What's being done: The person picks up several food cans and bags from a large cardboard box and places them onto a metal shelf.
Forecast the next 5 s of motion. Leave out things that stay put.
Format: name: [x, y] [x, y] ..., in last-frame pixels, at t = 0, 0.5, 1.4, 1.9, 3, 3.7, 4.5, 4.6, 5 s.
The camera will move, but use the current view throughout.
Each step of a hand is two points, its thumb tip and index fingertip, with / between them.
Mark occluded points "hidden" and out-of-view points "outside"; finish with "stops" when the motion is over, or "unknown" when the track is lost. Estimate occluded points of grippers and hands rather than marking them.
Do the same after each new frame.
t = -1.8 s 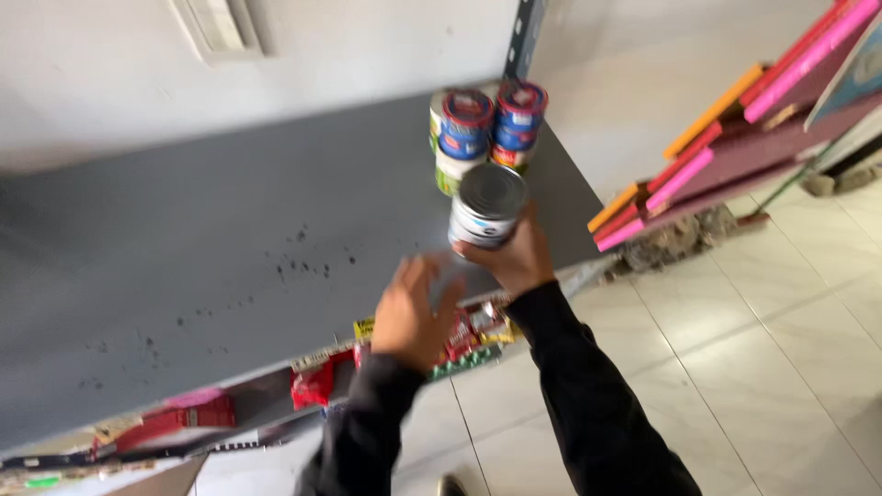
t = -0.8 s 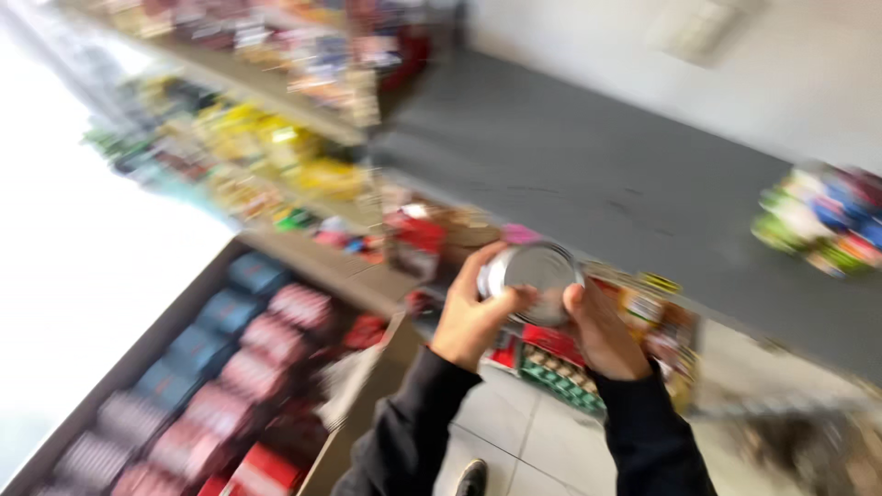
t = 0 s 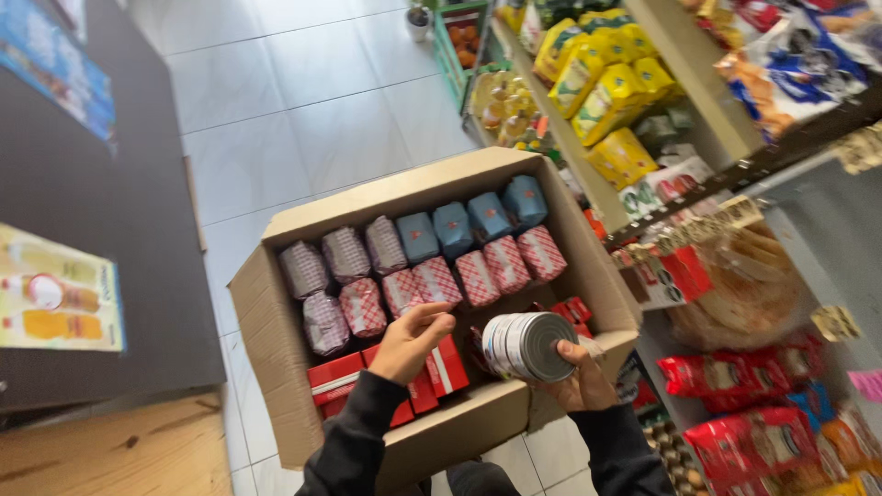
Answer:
wide silver can with white label: [540, 346] [384, 401] [398, 403] [396, 404] [382, 395] [393, 410] stops
wide silver can with white label: [503, 344] [449, 371] [348, 421] [352, 415] [348, 417] [347, 435] stops
left hand: [449, 322]/[450, 310] [351, 386]/[363, 425] [341, 411]/[349, 404] [380, 426]/[380, 406] [339, 425]/[335, 404] [459, 379]/[461, 349] outside outside outside
right hand: [560, 345]/[541, 331] [398, 393]/[391, 383] [413, 394]/[415, 381] [412, 389]/[409, 389] [359, 419]/[364, 416] [467, 350]/[445, 345] outside outside outside

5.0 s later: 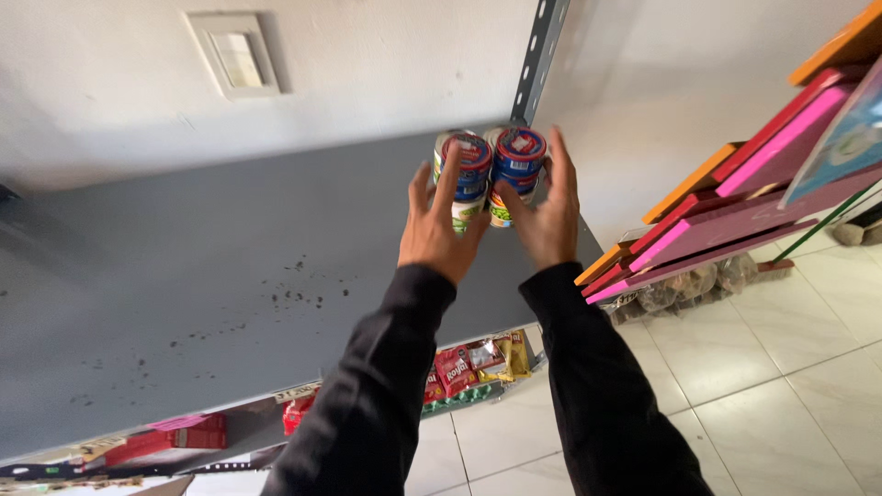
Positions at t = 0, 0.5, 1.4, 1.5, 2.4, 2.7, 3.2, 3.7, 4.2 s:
small blue can with red lid: [467, 164] [458, 154] outside outside outside outside outside outside outside
small blue can with red lid: [518, 158] [522, 147] [52, 476] outside outside outside outside outside outside
left hand: [486, 216]/[453, 146] [480, 185]/[456, 133] outside outside outside outside outside outside outside
right hand: [495, 175]/[557, 129] [498, 171]/[532, 124] outside/[94, 408] outside outside outside outside outside outside

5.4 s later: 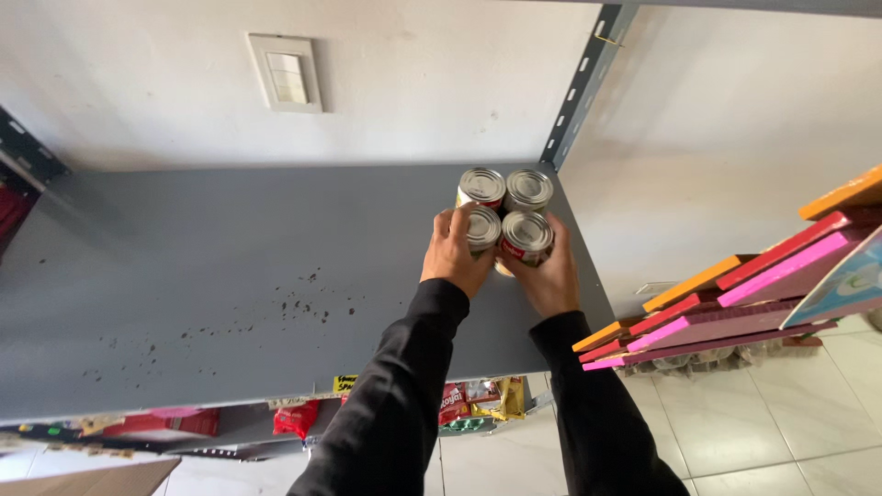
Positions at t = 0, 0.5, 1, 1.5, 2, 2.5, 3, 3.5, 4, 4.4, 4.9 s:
green and white vegetable can: [478, 230] [240, 399] outside outside outside outside outside stops
green and white vegetable can: [525, 237] [328, 352] outside outside outside outside outside outside outside outside outside
left hand: [495, 252]/[475, 205] [305, 394]/[239, 348] outside outside outside outside outside outside outside outside [405, 415]/[384, 378]
right hand: [485, 251]/[545, 211] [346, 372]/[379, 295] outside outside outside outside outside outside outside outside [413, 340]/[416, 320]

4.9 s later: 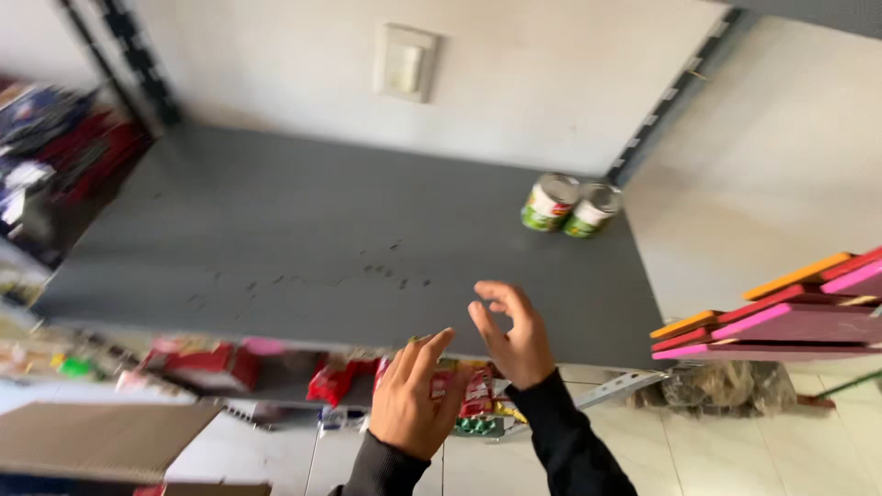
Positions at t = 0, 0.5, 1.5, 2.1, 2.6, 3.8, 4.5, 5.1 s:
green and white vegetable can: [550, 203] [550, 203] [395, 258] outside outside outside outside outside
green and white vegetable can: [593, 209] [593, 209] [464, 248] [37, 450] outside outside outside outside
left hand: [466, 368]/[450, 334] [558, 236]/[550, 170] [431, 271]/[379, 228] outside outside outside outside outside
right hand: [477, 306]/[478, 291] [582, 201]/[634, 175] [431, 268]/[472, 216] outside/[14, 408] outside outside outside outside

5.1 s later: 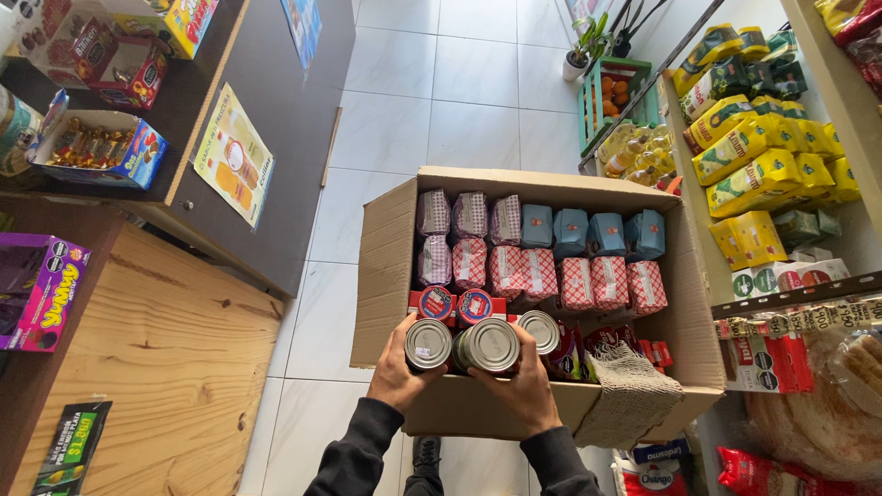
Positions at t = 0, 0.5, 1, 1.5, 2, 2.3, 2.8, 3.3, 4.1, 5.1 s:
green and white vegetable can: [489, 346] [492, 346] [579, 344] [640, 339] [588, 309] [565, 315] [541, 341] [535, 355] [548, 344] [548, 344]
beige mesh net bag: [630, 387] [630, 387] [630, 387] [630, 387] [610, 370] [616, 375] [645, 367] stops
left hand: [447, 367]/[415, 314] [448, 367]/[415, 314] [450, 375]/[410, 310] [534, 355]/[537, 352] [626, 380]/[581, 353] [637, 389]/[592, 378] [621, 424]/[591, 415] [607, 429]/[589, 407] [569, 413]/[556, 404] [608, 348]/[608, 365]
right hand: [473, 372]/[511, 325] [477, 373]/[511, 325] [566, 364]/[607, 324] [636, 349]/[663, 337] [581, 335]/[595, 296] [568, 341]/[569, 298] [542, 363]/[539, 319] [545, 387]/[539, 333] [586, 360]/[572, 347] [616, 327]/[646, 326]

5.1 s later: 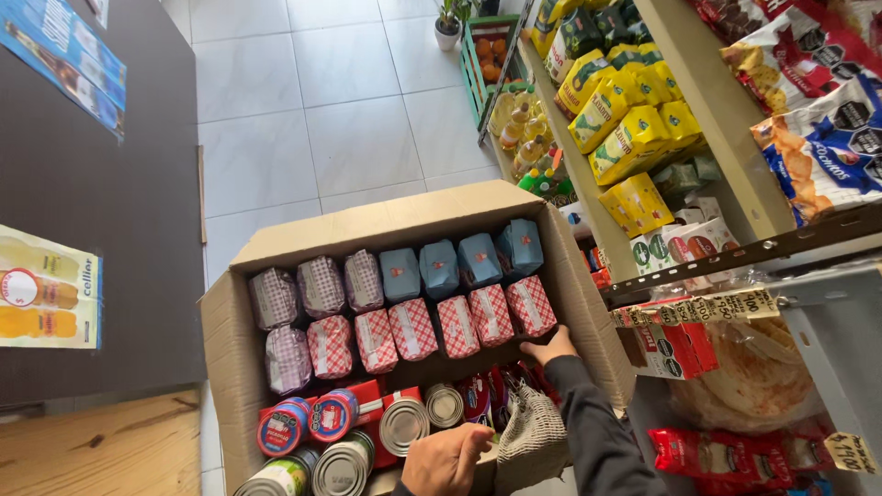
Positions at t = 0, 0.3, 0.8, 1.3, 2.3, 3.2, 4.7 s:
red checkered Cañuelas flour bag: [531, 306] [533, 306] [534, 304] [587, 316] outside outside hidden
left hand: [480, 431]/[493, 437] [491, 421]/[486, 438] [496, 416]/[496, 430] [549, 394]/[542, 320] outside outside/[852, 356] [751, 355]/[728, 361]
right hand: [521, 345]/[554, 328] [514, 333]/[547, 305] [519, 325]/[551, 315] [569, 325]/[609, 313] outside outside [742, 373]/[736, 333]

